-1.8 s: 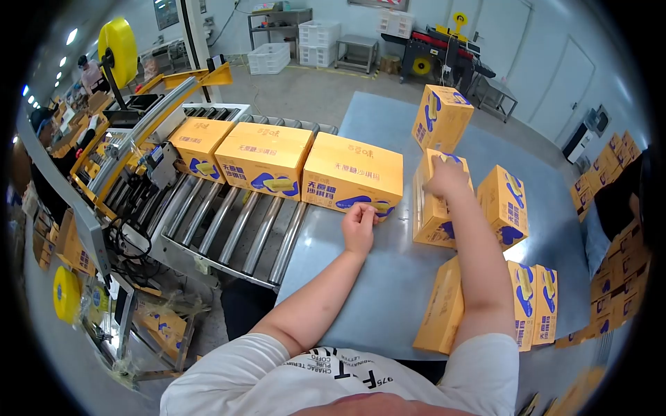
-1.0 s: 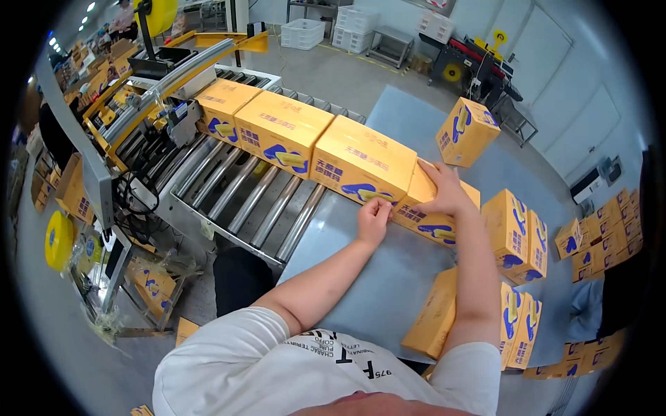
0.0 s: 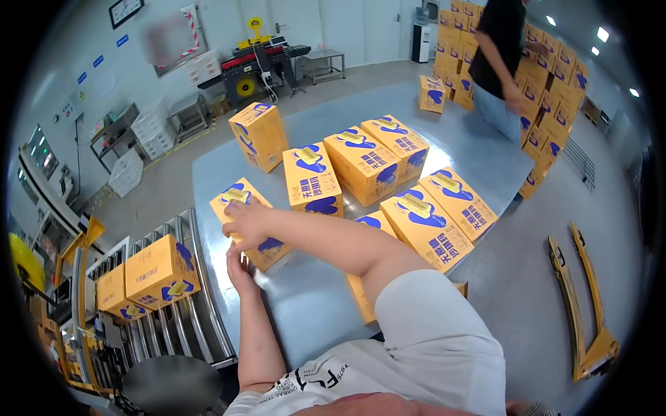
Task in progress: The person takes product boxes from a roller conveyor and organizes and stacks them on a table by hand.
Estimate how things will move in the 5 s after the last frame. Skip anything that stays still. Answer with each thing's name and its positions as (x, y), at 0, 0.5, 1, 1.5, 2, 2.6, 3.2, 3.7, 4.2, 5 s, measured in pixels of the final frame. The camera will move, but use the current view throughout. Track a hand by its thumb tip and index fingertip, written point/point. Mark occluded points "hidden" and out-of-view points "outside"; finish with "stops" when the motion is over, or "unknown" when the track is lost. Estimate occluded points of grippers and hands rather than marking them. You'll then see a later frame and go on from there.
yellow product box: (248, 222) (312, 174) (290, 187) stops
yellow product box: (163, 270) (163, 270) (163, 270) (215, 244) (224, 235) (261, 189) (288, 176) stops
yellow product box: (117, 293) (117, 293) (117, 293) (117, 293) (117, 293) (117, 293) (208, 246) (210, 245) (211, 246) (246, 225)
left hand: (230, 251)/(235, 242) (238, 254)/(245, 249) (239, 254)/(246, 251) (258, 252)/(267, 253) (220, 265)/(228, 260) (236, 255)/(246, 247) (246, 253)/(254, 250) (244, 254)/(252, 252) stops
right hand: (235, 258)/(230, 235) (294, 192)/(292, 168) (259, 220)/(258, 204) (242, 197)/(245, 191) (232, 203)/(233, 198) (254, 228)/(247, 197) (261, 217)/(263, 198) (248, 210)/(250, 196) (247, 207)/(247, 197) (247, 195)/(254, 182)

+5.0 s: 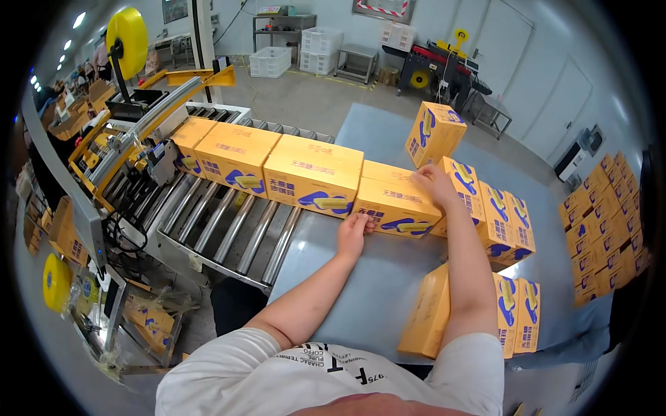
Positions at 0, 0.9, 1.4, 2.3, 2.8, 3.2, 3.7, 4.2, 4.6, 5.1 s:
yellow product box: (398, 200) (493, 218) stops
yellow product box: (314, 175) (348, 186) (388, 194) (431, 195) (461, 194) stops
yellow product box: (237, 158) (237, 158) (237, 158) (237, 158) (360, 184) (379, 188) (361, 194) (374, 205) (405, 218) (471, 216)
yellow product box: (193, 142) (193, 142) (193, 142) (193, 142) (193, 142) (193, 142) (193, 142) (193, 142) (193, 142) (337, 190)
left hand: (363, 214)/(371, 219) (340, 211)/(348, 215) (324, 208)/(335, 206) (363, 216)/(373, 218) (365, 218)/(378, 227) (372, 220)/(381, 229) (370, 219)/(379, 228) (377, 224)/(370, 245) (374, 222)/(369, 243) (337, 207)/(343, 217)
right hand: (413, 177)/(420, 170) (377, 174)/(387, 158) (364, 218)/(362, 186) (397, 186)/(411, 190) (430, 193)/(443, 188) (416, 182)/(423, 174) (408, 167)/(403, 165) (391, 185)/(398, 168) (384, 216)/(385, 162) (374, 171)/(395, 141)

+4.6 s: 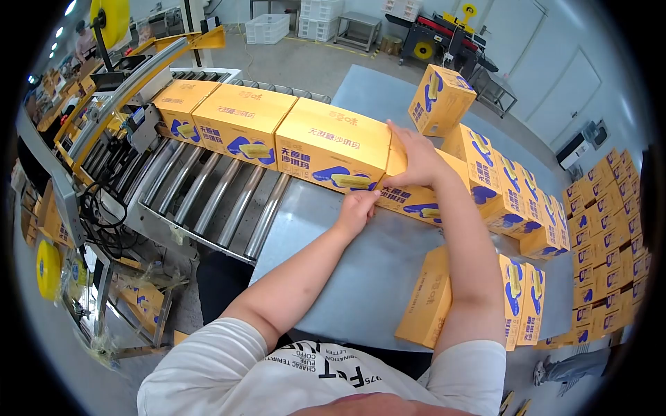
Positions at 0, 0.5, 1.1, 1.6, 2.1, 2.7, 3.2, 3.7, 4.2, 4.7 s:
yellow product box: (427, 185) (566, 227) stops
yellow product box: (333, 146) (334, 149) (385, 152) (432, 152) (447, 159) (552, 199) stops
yellow product box: (242, 123) (242, 123) (242, 123) (242, 123) (351, 150) (352, 150) (396, 163) (452, 180) (541, 206) (541, 206)
yellow product box: (185, 107) (185, 107) (185, 107) (185, 107) (185, 107) (185, 107) (185, 107) (360, 138) (344, 135) (440, 160)
left hand: (376, 191)/(369, 214) (333, 172)/(340, 183) (312, 163)/(319, 162) (348, 176)/(356, 181) (349, 176)/(357, 182) (352, 176)/(358, 183) (353, 175)/(360, 188) (357, 179)/(354, 199) (314, 165)/(319, 167) (331, 166)/(336, 167)
right hand: (387, 184)/(390, 122) (378, 132)/(402, 100) (350, 210)/(341, 175) (384, 160)/(395, 151) (410, 146)/(419, 148) (385, 138)/(397, 132) (403, 135)/(421, 136) (398, 169)/(427, 117) (378, 118)/(381, 120) (364, 155)/(376, 152)

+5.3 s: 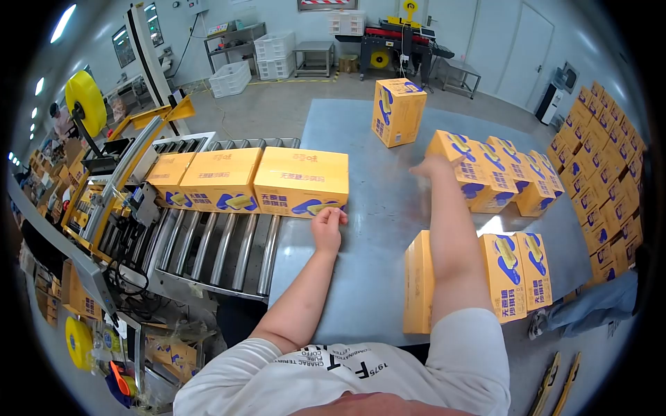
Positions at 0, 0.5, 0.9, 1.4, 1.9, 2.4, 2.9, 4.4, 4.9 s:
yellow product box: (455, 166) (471, 170) stops
yellow product box: (302, 182) (321, 184) (308, 185) (314, 185) (370, 189) (398, 156) (415, 174) (549, 189) (549, 189)
yellow product box: (224, 180) (224, 180) (224, 180) (224, 180) (224, 180) (303, 184) (296, 186) (400, 185) (421, 190)
right hand: (411, 172)/(426, 162) (365, 157)/(376, 151) (358, 166)/(365, 159) (358, 165)/(364, 161) (372, 190)/(371, 153) (395, 162)/(412, 116) (413, 172)/(420, 141) (369, 152)/(373, 147) (380, 158)/(385, 151)

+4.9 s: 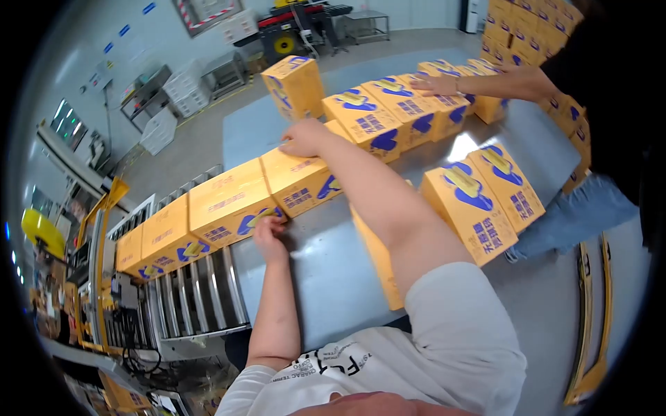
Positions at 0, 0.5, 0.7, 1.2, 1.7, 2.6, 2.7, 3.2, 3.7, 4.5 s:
yellow product box: (307, 172) (388, 134) (409, 127) (399, 125) (465, 110) stops
yellow product box: (231, 203) (297, 176) (319, 167) (323, 164) (352, 141) (427, 115) stops
yellow product box: (172, 234) (172, 234) (172, 234) (172, 234) (172, 234) (367, 135) (380, 130) (381, 123) stops
yellow product box: (132, 253) (132, 253) (132, 253) (132, 253) (132, 253) (248, 207) (253, 202) (300, 204) (354, 147) (347, 144)
yellow product box: hidden (130, 256) (130, 256) (130, 256) (130, 256) (130, 256) (130, 256) (130, 256) (130, 256) (238, 208)
left hand: (265, 218)/(277, 222) (287, 184)/(266, 166) (324, 176)/(292, 144) (306, 188)/(291, 140) (298, 149)/(282, 137) (263, 165)/(254, 153) (237, 173)/(227, 172) (286, 216)/(262, 191) (270, 214)/(279, 209) (285, 218)/(300, 217)
right hand: (282, 150)/(286, 140) (331, 180)/(302, 131) (340, 159)/(315, 110) (383, 149)/(355, 100) (348, 163)/(339, 127) (360, 150)/(352, 124) (372, 141)/(365, 117) (277, 215)/(251, 200) (338, 137)/(329, 124) (279, 168)/(280, 156)

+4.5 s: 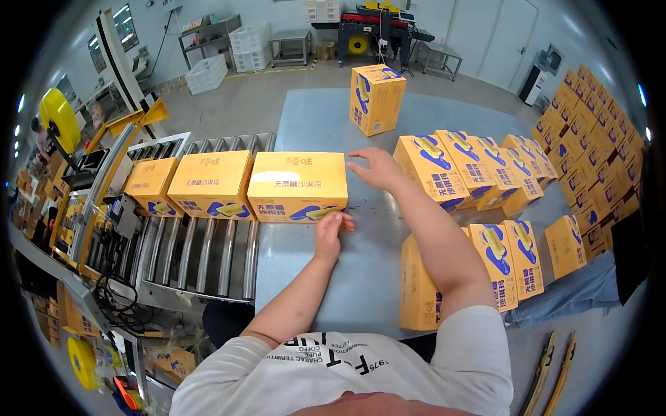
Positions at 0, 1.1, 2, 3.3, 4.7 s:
yellow product box: (299, 187) (318, 175) (377, 171) (405, 166) (437, 147)
yellow product box: (213, 185) (213, 185) (213, 185) (213, 185) (357, 153)
left hand: (337, 214)/(349, 219) (306, 215)/(301, 206) (323, 211)/(335, 216) (327, 210)/(338, 217) (333, 210)/(339, 217)
right hand: (350, 166)/(353, 154) (322, 216)/(313, 177) (358, 175)/(382, 149) (385, 146)/(394, 120) (379, 142)/(402, 119)

